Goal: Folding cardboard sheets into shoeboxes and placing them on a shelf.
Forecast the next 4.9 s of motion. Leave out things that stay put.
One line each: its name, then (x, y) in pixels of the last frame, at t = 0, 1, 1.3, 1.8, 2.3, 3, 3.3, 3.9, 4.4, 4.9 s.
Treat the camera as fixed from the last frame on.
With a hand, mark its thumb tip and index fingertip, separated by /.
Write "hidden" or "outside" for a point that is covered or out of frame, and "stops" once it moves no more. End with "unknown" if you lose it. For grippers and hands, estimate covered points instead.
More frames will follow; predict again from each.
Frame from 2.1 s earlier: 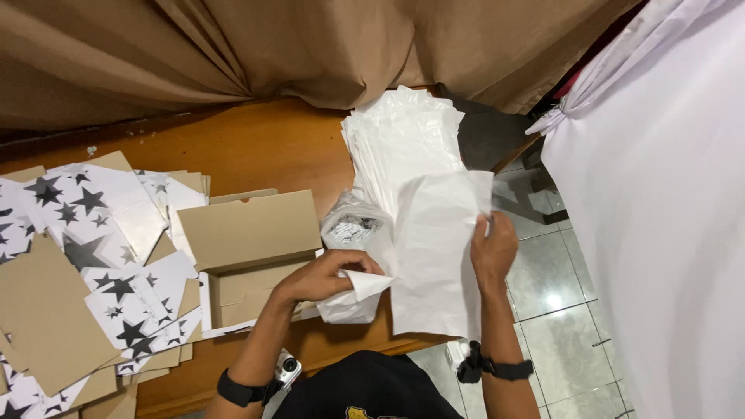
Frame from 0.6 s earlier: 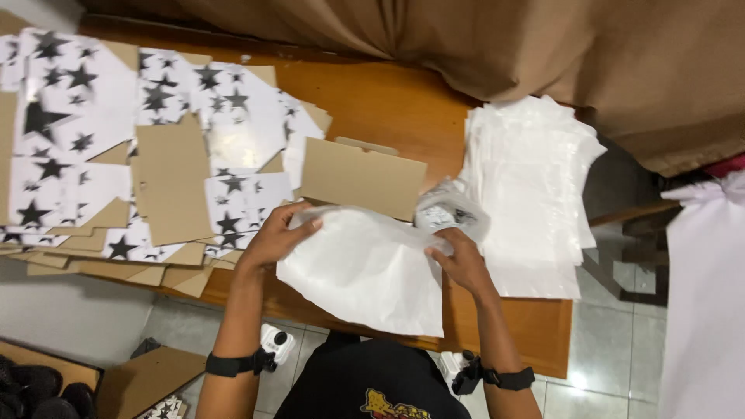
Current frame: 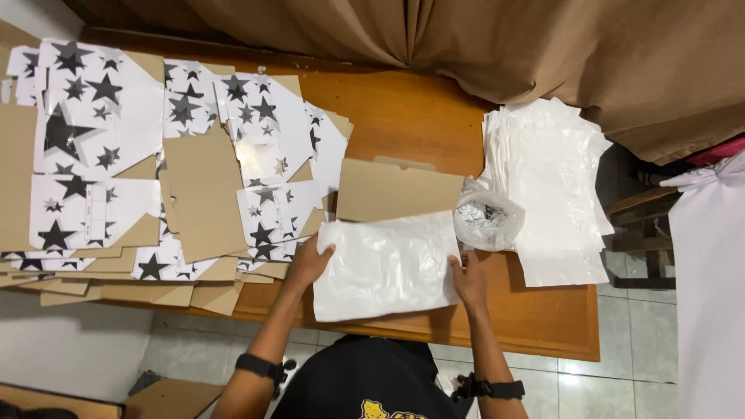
star-patterned shoebox: (393, 212) (393, 212) (393, 212) (393, 212) (393, 212) (393, 212) (393, 212) (393, 212) (393, 212) (395, 229)
small white sachet: hidden hidden hidden hidden hidden hidden hidden (472, 229) (400, 250) (390, 252)
left hand: (332, 243)/(326, 232) (361, 265)/(366, 248) (353, 265)/(369, 245) (359, 267)/(373, 238) (354, 269)/(375, 236) (463, 233)/(462, 221) (480, 228)/(478, 208) (465, 229)/(466, 212) (399, 255)/(395, 249) (339, 221)/(328, 202)
right hand: (450, 256)/(458, 253) (417, 272)/(409, 248) (407, 277)/(402, 243) (413, 266)/(406, 239) (414, 261)/(405, 240) (494, 227)/(494, 220) (492, 213)/(492, 203) (478, 228)/(480, 225) (411, 253)/(412, 250) (439, 229)/(455, 211)

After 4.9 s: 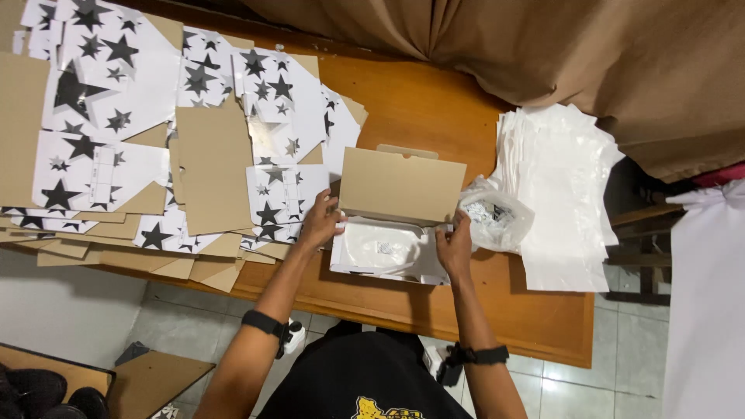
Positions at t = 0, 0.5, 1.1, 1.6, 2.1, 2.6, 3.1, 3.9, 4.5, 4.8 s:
star-patterned shoebox: (393, 223) (392, 244) (390, 247) (396, 245) (397, 246) (398, 247) (397, 248) (398, 247) (402, 247) (394, 246)
left hand: (337, 211)/(327, 190) (319, 192)/(336, 197) (367, 277)/(366, 250) (369, 274)/(381, 255) (370, 277)/(381, 257) (369, 277)/(381, 258) (374, 274)/(379, 259) (374, 282)/(382, 258) (369, 242)/(359, 220) (371, 271)/(350, 246)
right hand: (438, 227)/(456, 210) (504, 225)/(467, 225) (390, 284)/(400, 256) (399, 279)/(395, 255) (402, 284)/(397, 256) (402, 285)/(402, 258) (398, 290)/(402, 260) (398, 282)/(404, 259) (426, 276)/(451, 254) (401, 293)/(419, 260)

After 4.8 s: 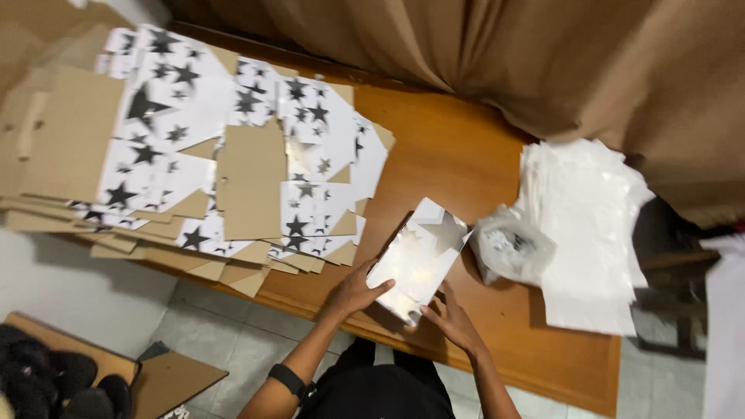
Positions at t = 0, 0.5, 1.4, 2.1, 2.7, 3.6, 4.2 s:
star-patterned shoebox: (417, 261) (413, 272) outside hidden hidden hidden hidden
left hand: (392, 283)/(374, 260) (403, 306)/(363, 256) outside unknown
right hand: (419, 307)/(439, 279) (432, 305)/(454, 249) outside outside unknown

